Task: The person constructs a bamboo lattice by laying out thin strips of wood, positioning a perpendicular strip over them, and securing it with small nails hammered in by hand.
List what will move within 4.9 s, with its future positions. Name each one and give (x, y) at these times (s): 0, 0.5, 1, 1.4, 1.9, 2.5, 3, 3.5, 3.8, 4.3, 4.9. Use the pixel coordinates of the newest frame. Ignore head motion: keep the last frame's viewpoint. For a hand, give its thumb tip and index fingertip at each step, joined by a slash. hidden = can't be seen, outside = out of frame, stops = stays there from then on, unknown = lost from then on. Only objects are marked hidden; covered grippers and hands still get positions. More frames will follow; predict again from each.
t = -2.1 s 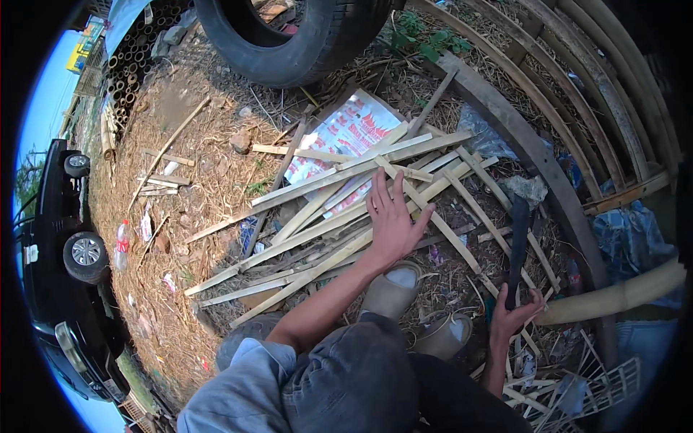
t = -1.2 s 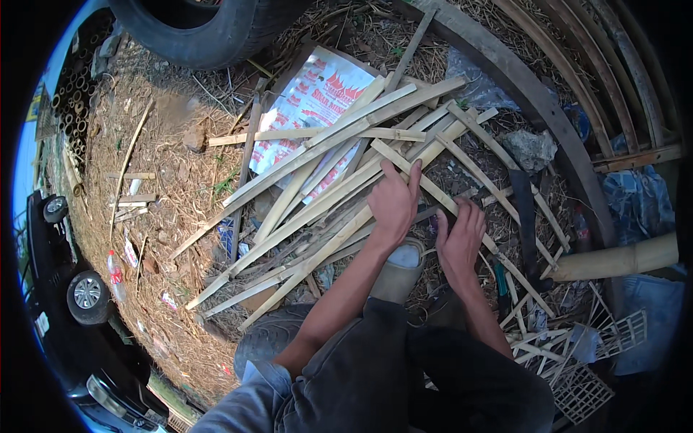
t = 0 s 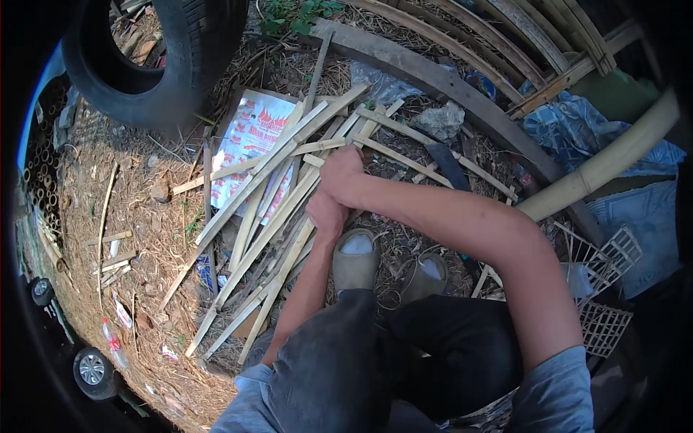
long bamboo strip: (314, 161) (436, 218) (420, 211) (409, 208) (416, 207) (417, 205) (410, 208) (424, 209) (424, 209) (424, 209) (314, 174)
left hand: (347, 190)/(334, 186) (335, 181)/(321, 181) (342, 170)/(329, 176) (343, 171)/(330, 179) (343, 169)/(334, 180) (345, 173)/(337, 184) (335, 174)/(324, 182) (416, 194)/(410, 172) (404, 196)/(401, 176) (399, 197)/(394, 176) (359, 198)/(346, 178)
right hand: (339, 179)/(339, 172) (319, 153)/(323, 146) (352, 179)/(357, 165) (351, 178)/(354, 167) (369, 179)/(375, 167) (369, 185)/(377, 173) (247, 432)/(231, 404) (247, 407)/(236, 377) (252, 402)/(242, 370) (256, 406)/(250, 370) (350, 213)/(359, 198)

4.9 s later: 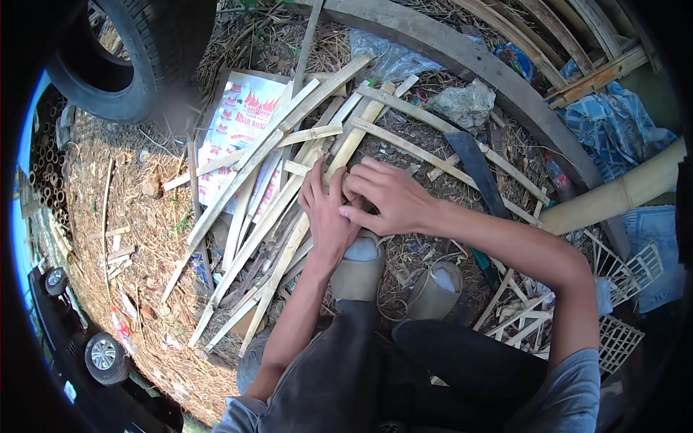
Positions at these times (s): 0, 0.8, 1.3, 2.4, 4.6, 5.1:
machete with dark blade: (483, 179) (483, 179) (483, 179) (400, 140) (397, 140) (400, 131)
long bamboo strip: (298, 169) (415, 217) (424, 220) stops
left hand: (359, 195)/(343, 171) (343, 190)/(299, 179) (345, 178)/(328, 191) (373, 186)/(310, 175) unknown
right hand: (343, 218)/(355, 198) (443, 235)/(448, 219) (442, 235)/(446, 221) (399, 218)/(421, 210) (395, 218)/(416, 210) (396, 203)/(416, 204)

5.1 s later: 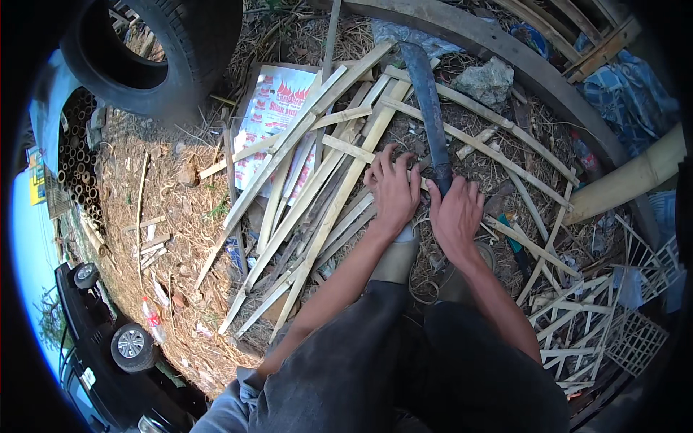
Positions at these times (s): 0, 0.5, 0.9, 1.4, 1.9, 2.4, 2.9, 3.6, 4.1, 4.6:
machete with dark blade: (431, 114) (419, 100) (426, 101) (424, 103) (429, 102) (434, 102) (431, 104) (436, 89) (435, 102) (433, 102)
short bamboo strip: (305, 127) (305, 127) (305, 127) (305, 127) (305, 127) (305, 127) (305, 127) (388, 117) (406, 162) (414, 171)
left hand: (416, 170)/(404, 151) (396, 156)/(348, 141) (393, 156)/(355, 148) (395, 157)/(371, 162) (394, 153)/(371, 164) (395, 156)/(369, 162) (374, 125)/(375, 112) (439, 137)/(459, 114) (469, 201)/(491, 180) (548, 246)/(565, 229)
right hand: (430, 184)/(450, 185) (408, 174)/(428, 174) (411, 176)/(431, 176) (413, 178)/(430, 177) (417, 176)/(432, 174) (420, 178)/(436, 171) (420, 179)/(435, 175) (447, 178)/(460, 174) (439, 184)/(453, 171) (438, 181)/(452, 171)

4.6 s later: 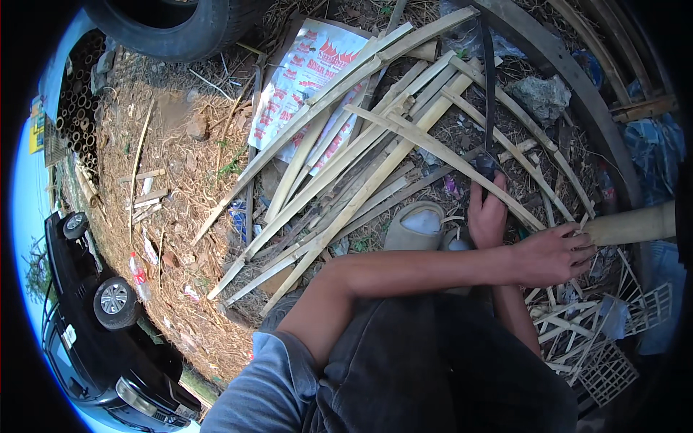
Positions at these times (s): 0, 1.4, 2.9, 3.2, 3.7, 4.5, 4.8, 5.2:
machete with dark blade: (489, 100) (486, 89) (483, 98) (481, 101) (479, 104) (481, 69) (479, 70) (471, 96)
short bamboo strip: (460, 165) (523, 179) (529, 167) (529, 167) (529, 167) (529, 167) (529, 169) (513, 180)
left hand: (569, 269)/(587, 258) (491, 158)/(503, 152) (393, 163)/(373, 175) (398, 155)/(377, 178) (398, 155)/(377, 182) (496, 124)/(501, 99) (483, 128)/(491, 121) (460, 138)/(459, 120)
right hand: (477, 179)/(491, 172) (460, 177)/(480, 169) (465, 175)/(480, 172) (451, 173)/(467, 175) (454, 173)/(469, 175) (451, 175)/(466, 173) stops

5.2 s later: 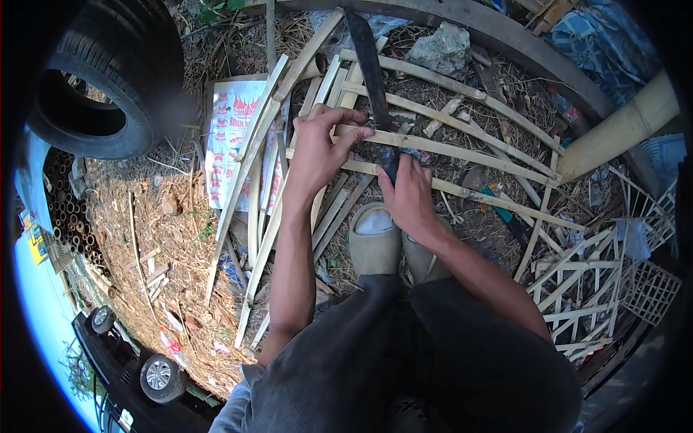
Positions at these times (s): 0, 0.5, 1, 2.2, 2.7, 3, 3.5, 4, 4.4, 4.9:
machete with dark blade: (375, 89) (372, 86) (378, 86) (377, 86) (383, 93) (392, 115) (515, 227) (560, 255) (559, 246) (516, 88)
short bamboo strip: (449, 149) (446, 142) (456, 146) (444, 143) (446, 143) (442, 142) (442, 138) (445, 144) (446, 147) (435, 142)
left hand: (368, 136)/(362, 120) (337, 124)/(319, 119) (352, 123)/(342, 127) (341, 117)/(336, 114) (340, 114)/(336, 114) (336, 116)/(335, 120) (335, 120)/(339, 128) (329, 119)/(330, 137) stops
right hand: (380, 171)/(396, 161) (379, 172)/(396, 162) (376, 172)/(394, 166) (383, 172)/(400, 161) (391, 179)/(410, 162) (419, 201)/(437, 190) (529, 294)/(539, 283) (517, 298)/(526, 304) (514, 281)/(519, 288) (506, 181)/(525, 170)

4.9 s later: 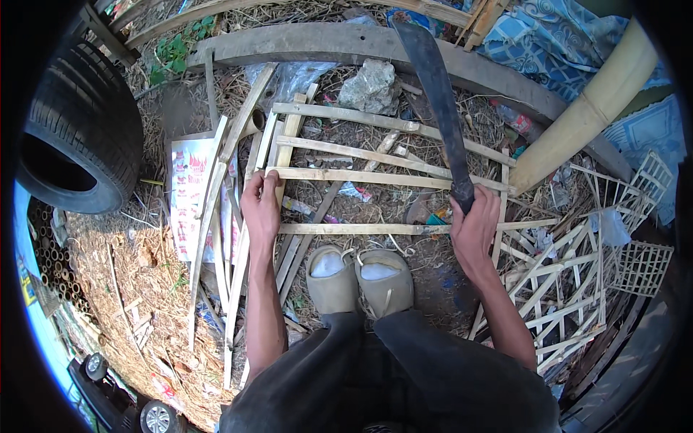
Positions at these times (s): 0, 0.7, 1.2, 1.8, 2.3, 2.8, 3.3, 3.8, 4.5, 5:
machete with dark blade: (446, 114) (411, 76) stops
long bamboo strip: (403, 229) (403, 229) (422, 232) (359, 150) (337, 89) (376, 37) (370, 23) (355, 19) stops
short bamboo strip: (379, 178) (384, 177) (393, 173) (387, 173) (380, 169) (391, 169) (396, 169) (397, 168) (389, 167) (402, 170)
claw hammer with green handle: (439, 222) (439, 222) (439, 222) (439, 222) (439, 222) (439, 222) (439, 222) (439, 222) (446, 228) (457, 252)
partly built bamboo lattice frame: (390, 159) (390, 159) (390, 159) (390, 159) (390, 159) (390, 159) (390, 159) (390, 159) (393, 157) (409, 164)
left hand: (275, 170)/(279, 186) (274, 171)/(274, 175) (275, 162)/(275, 173) (282, 163)/(277, 170) (304, 159)/(268, 158) (306, 161)/(271, 157) (306, 162)/(273, 158) (311, 159)/(275, 150) (306, 154)/(301, 152) (308, 161)/(304, 162)
right hand: (456, 205)/(475, 190) (430, 185)/(449, 167) (477, 239)/(476, 228) (356, 164)/(369, 148) (357, 116)/(360, 93) (298, 43)/(300, 35) (298, 36)/(299, 12) (408, 216)/(441, 199) (455, 238)/(467, 225) (466, 268)/(475, 260)

